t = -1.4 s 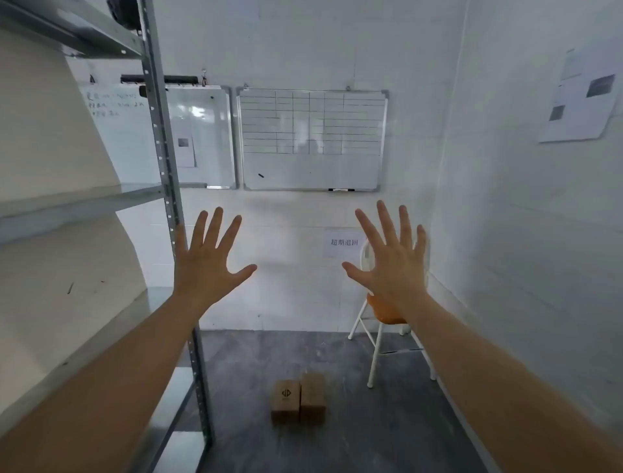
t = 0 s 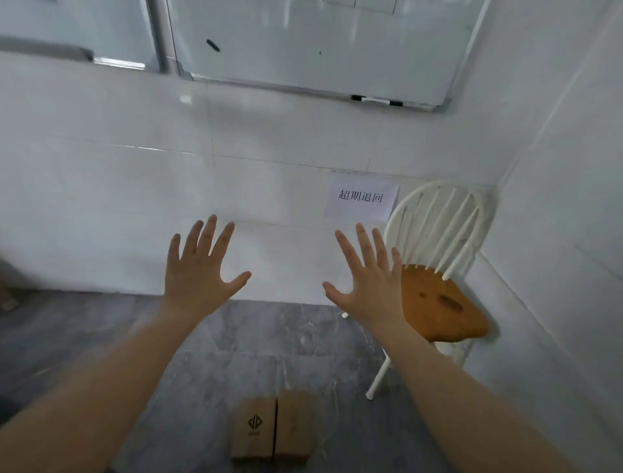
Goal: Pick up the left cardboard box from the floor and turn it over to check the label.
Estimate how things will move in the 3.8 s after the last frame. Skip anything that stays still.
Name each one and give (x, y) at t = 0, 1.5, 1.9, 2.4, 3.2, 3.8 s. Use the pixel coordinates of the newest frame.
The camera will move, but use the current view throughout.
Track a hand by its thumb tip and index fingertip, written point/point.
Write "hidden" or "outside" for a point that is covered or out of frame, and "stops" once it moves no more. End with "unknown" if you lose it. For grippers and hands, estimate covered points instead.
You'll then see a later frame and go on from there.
cardboard box with black logo and 7786 label: (254, 429) (254, 428) (255, 428) (252, 415) (231, 151) hidden
left hand: (248, 271)/(227, 230) (247, 425)/(231, 409) (254, 421)/(242, 414) (247, 408)/(241, 404) (209, 134)/(196, 117) unknown
right hand: (322, 278)/(340, 233) (247, 428)/(257, 403) (252, 430)/(274, 402) (253, 412)/(276, 389) (237, 146)/(294, 111) outside

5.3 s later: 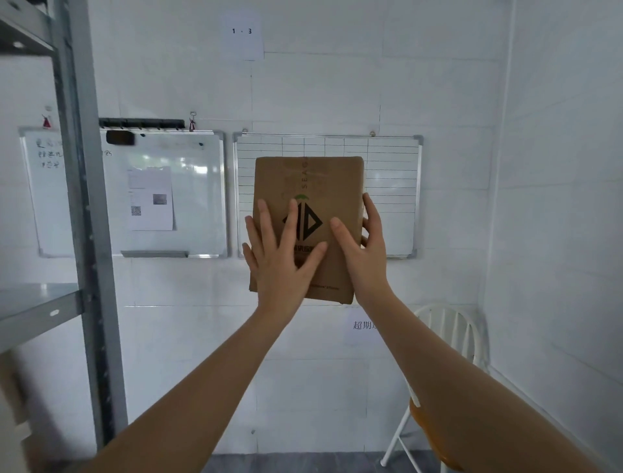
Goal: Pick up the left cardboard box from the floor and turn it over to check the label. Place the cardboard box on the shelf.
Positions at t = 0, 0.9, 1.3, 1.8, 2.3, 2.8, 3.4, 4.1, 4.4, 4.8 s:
cardboard box with black logo and 7786 label: (307, 229) (325, 234) (325, 233) (330, 247) (338, 252) (335, 255) (316, 255) (229, 261) (62, 317) hidden
left hand: (328, 238)/(291, 196) (324, 220)/(306, 202) (320, 215)/(306, 200) (300, 228)/(284, 207) (304, 239)/(287, 218) (295, 240)/(289, 223) (271, 237)/(267, 217) (174, 253)/(146, 227) outside unknown
right hand: (329, 218)/(362, 192) (319, 239)/(353, 191) (362, 219)/(358, 197) (351, 242)/(371, 232) (359, 246)/(371, 228) (363, 249)/(382, 214) (341, 247)/(361, 215) (260, 254)/(269, 216) (133, 295)/(143, 228) unknown

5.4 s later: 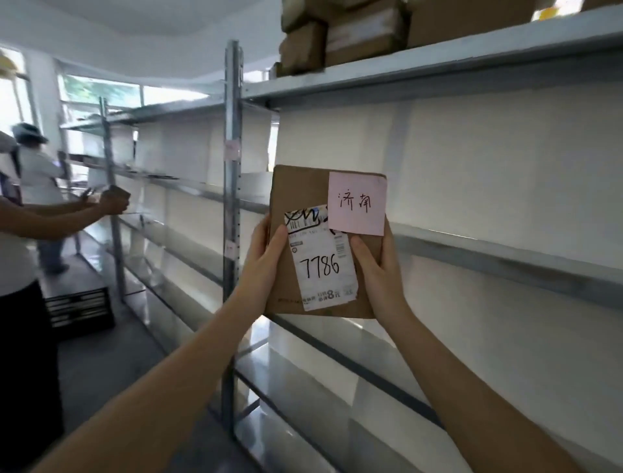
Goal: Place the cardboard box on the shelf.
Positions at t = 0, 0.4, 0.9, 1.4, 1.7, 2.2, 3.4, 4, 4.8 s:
cardboard box with black logo and 7786 label: (326, 242) (208, 247) (203, 213) (219, 193) (232, 178) (268, 188) (259, 188) (272, 190) (272, 190)
left hand: (285, 228)/(281, 216) (164, 236)/(167, 227) (175, 201)/(176, 198) (196, 183)/(201, 181) (214, 169)/(221, 168) (254, 174)/(258, 173) (253, 181)/(265, 176) (263, 174)/(266, 158) (297, 202)/(313, 184)
right hand: (352, 236)/(375, 206) (225, 237)/(242, 213) (215, 206)/(228, 193) (227, 188)/(241, 176) (235, 173)/(251, 163) (276, 174)/(277, 181) (263, 183)/(273, 177) (269, 175)/(279, 158) (311, 206)/(335, 185)

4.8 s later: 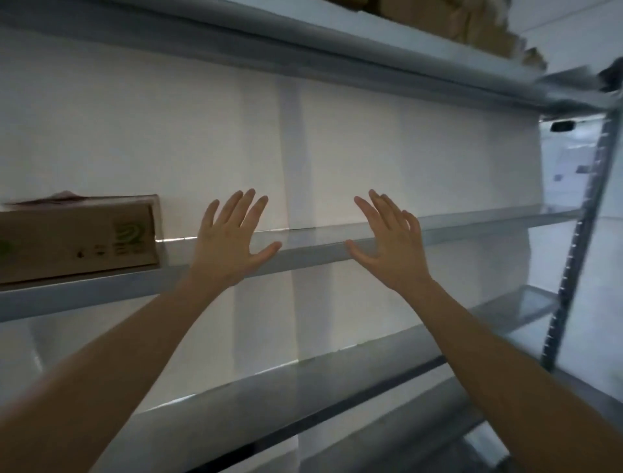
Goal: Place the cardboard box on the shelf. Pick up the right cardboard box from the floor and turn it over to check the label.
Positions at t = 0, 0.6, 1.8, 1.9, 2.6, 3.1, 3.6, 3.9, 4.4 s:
left hand: (277, 241)/(261, 201) (513, 255)/(487, 221) outside outside outside outside outside outside outside
right hand: (347, 240)/(357, 198) (617, 268)/outside outside outside outside outside outside outside outside

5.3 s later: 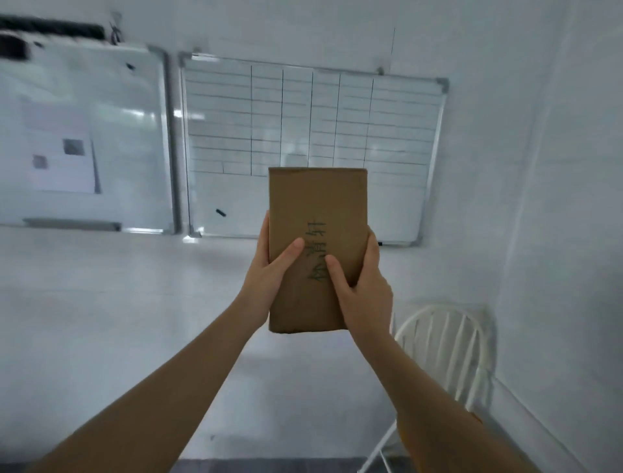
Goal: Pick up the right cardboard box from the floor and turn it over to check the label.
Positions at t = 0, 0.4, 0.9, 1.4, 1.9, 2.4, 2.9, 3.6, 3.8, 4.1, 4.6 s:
cardboard box with green handwriting: (317, 250) (318, 187) (282, 162) (292, 176) (305, 205) (308, 188) (304, 179) (310, 192) (326, 196) (323, 206) (321, 207)
left hand: (301, 239)/(280, 211) (313, 183)/(278, 150) (258, 157)/(245, 134) (323, 172)/(222, 149) (264, 177)/(262, 167) (279, 185)/(269, 157) (299, 190)/(267, 162) (332, 184)/(255, 152) (314, 172)/(272, 130) (305, 181)/(275, 154) (285, 172)/(287, 164)
right hand: (328, 253)/(368, 223) (329, 195)/(378, 159) (298, 177)/(340, 126) (297, 192)/(331, 142) (316, 205)/(339, 172) (329, 192)/(366, 153) (337, 176)/(362, 144) (360, 189)/(368, 180) (345, 191)/(360, 199) (335, 199)/(372, 190) (353, 183)/(361, 165)

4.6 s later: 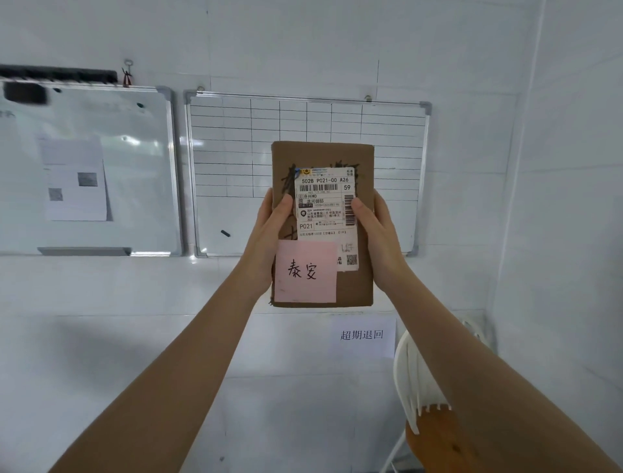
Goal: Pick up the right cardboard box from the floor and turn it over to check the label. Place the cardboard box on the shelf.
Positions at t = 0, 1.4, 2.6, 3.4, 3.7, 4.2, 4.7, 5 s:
cardboard box with green handwriting: (322, 224) outside hidden hidden hidden hidden hidden hidden
left hand: (291, 197)/(291, 189) outside unknown
right hand: (349, 203)/(354, 187) (22, 262)/(26, 207) unknown

